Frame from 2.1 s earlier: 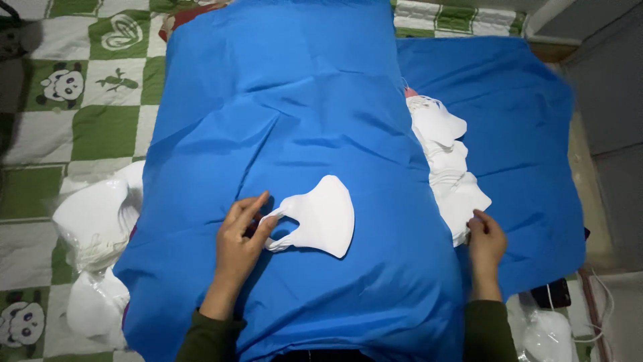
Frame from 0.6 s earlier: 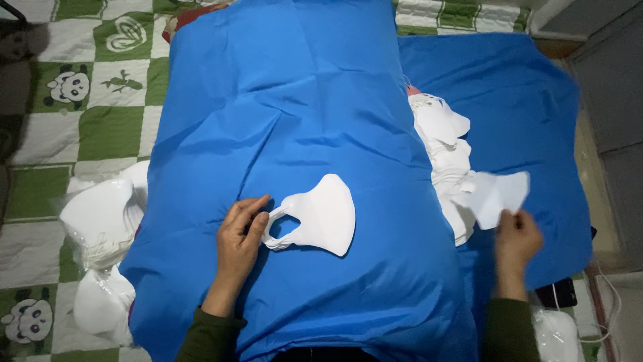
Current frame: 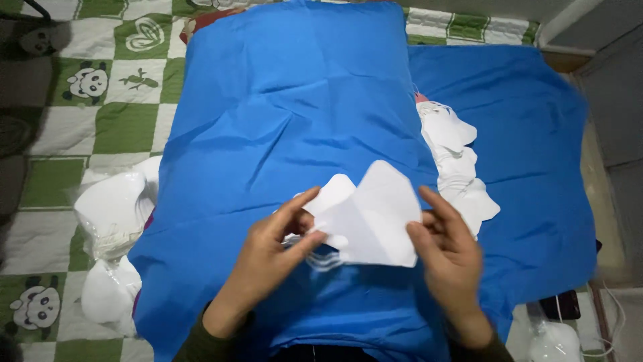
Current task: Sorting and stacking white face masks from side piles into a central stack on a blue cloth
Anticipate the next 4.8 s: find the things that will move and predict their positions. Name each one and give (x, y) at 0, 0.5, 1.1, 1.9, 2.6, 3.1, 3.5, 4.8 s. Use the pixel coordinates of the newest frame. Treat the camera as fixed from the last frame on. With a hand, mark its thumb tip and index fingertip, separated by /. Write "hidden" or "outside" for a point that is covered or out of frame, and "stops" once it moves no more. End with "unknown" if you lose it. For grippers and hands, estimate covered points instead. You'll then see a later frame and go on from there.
white face mask: (374, 221) (333, 214) stops
white face mask: hidden hidden hidden hidden hidden (471, 204) (474, 206) (434, 213)
left hand: (322, 239)/(316, 187) (292, 214)/(294, 195) (299, 218)/(299, 196) (303, 217)/(305, 197) (284, 217)/(293, 202) (285, 221)/(276, 190) (278, 216)/(276, 192) (346, 245)/(322, 172)
right hand: (410, 232)/(427, 192) (363, 223)/(368, 196) (355, 228)/(360, 202) (327, 257)/(360, 204) (329, 248)/(339, 210) (467, 213)/(479, 199) (457, 226)/(482, 223) (465, 234)/(476, 212)

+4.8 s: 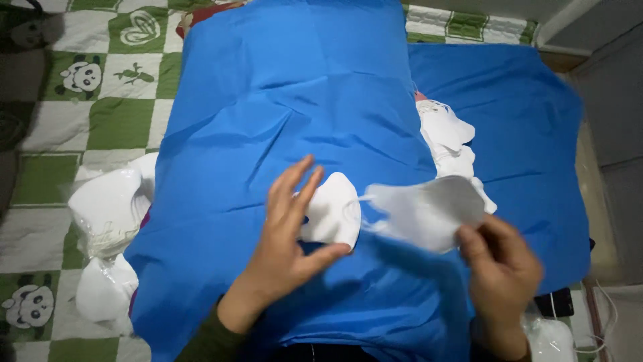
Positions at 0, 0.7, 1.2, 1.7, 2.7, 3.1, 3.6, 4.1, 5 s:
white face mask: (432, 213) (335, 213) stops
white face mask: hidden hidden hidden (470, 205) (470, 205) (471, 206) (470, 209) (497, 196) (338, 211)
left hand: (346, 244)/(323, 171) (295, 216)/(296, 197) (292, 214)/(296, 201) (288, 218)/(293, 200) (267, 210)/(267, 189) (268, 210)/(268, 191) (267, 210)/(268, 190) (264, 209)/(260, 184) (291, 213)/(291, 195)
right hand: (463, 233)/(474, 212) (364, 222)/(367, 195) (355, 226)/(349, 204) (352, 227)/(338, 210) (452, 224)/(482, 218) (452, 224)/(477, 218) (464, 229)/(477, 216) (512, 215)/(517, 212) (367, 230)/(377, 194)

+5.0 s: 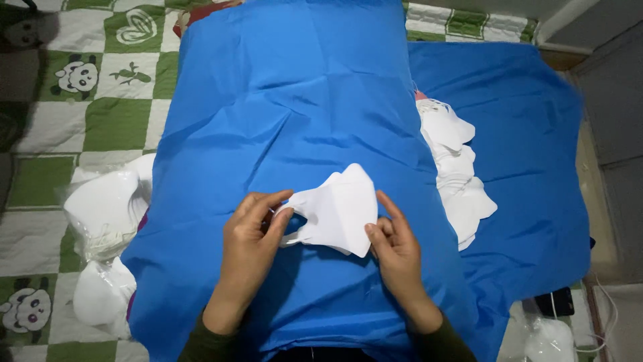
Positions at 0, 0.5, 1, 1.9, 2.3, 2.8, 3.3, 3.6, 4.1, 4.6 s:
white face mask: (343, 212) (329, 213) (327, 215) (352, 206) (352, 206) (352, 206) (352, 206) (352, 206) hidden hidden
white face mask: hidden hidden (472, 205) (472, 205) (471, 205) (491, 201) (425, 211) (375, 215) (334, 215) (328, 215)
left hand: (292, 212)/(292, 194) (289, 215)/(293, 195) (283, 215)/(293, 200) (281, 217)/(273, 185) (275, 214)/(271, 189) (259, 206)/(260, 183) (375, 241)/(354, 171) (306, 210)/(314, 192) (285, 209)/(289, 194) (285, 216)/(289, 199)
right hand: (369, 230)/(379, 193) (356, 230)/(357, 202) (350, 230)/(342, 210) (459, 232)/(473, 224) (450, 225)/(477, 220) (499, 221)/(501, 220) (446, 235)/(462, 203) (404, 236)/(418, 197) (359, 230)/(364, 200) (354, 229)/(353, 203)

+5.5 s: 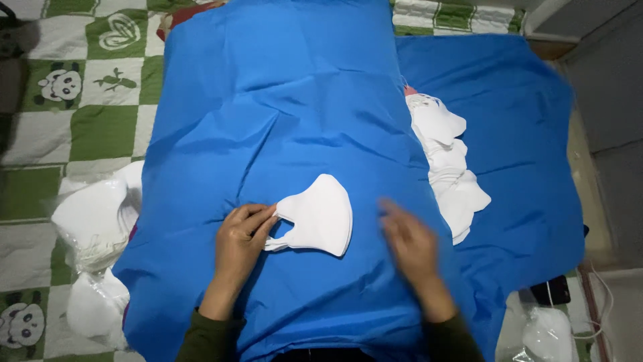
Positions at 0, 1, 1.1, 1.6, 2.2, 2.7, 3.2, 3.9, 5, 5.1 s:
white face mask: (462, 200) (462, 200) (463, 202) (466, 209) (463, 212) (465, 211) (426, 239) (319, 223) (323, 218) (329, 212)
left hand: (275, 221)/(277, 209) (266, 217)/(263, 194) (265, 217)/(263, 194) (263, 215)/(263, 193) (263, 216)/(262, 193) (260, 216)/(258, 192) (351, 254)/(329, 178) (277, 215)/(276, 197) (282, 226)/(274, 201) (279, 225)/(268, 195)
right hand: (389, 222)/(386, 203) (444, 222)/(468, 216) (447, 222)/(464, 218) (476, 221)/(488, 210) (474, 224)/(482, 212) (483, 223)/(489, 224) (461, 257)/(476, 240) (355, 223)/(356, 197) (361, 226)/(357, 208) (403, 217)/(401, 199)

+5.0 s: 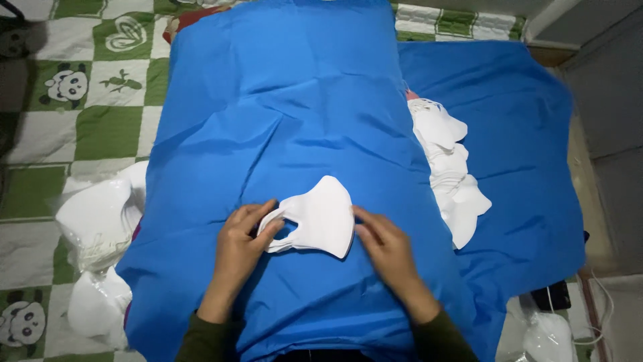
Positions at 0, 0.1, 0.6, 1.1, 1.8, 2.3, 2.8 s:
white face mask: (462, 216) (462, 216) (462, 216) (479, 217) (424, 251) (339, 226) (324, 222)
left hand: (283, 226)/(275, 201) (280, 225)/(269, 195) (245, 213)/(252, 200) (243, 212)/(251, 201) (372, 266)/(363, 203) (284, 217)/(288, 202) (281, 219)/(281, 200)
right hand: (362, 227)/(358, 209) (403, 218)/(402, 200) (460, 234)/(477, 237) (483, 233)/(489, 232) (451, 256)/(466, 223) (365, 237)/(374, 203) (351, 231)/(354, 202)

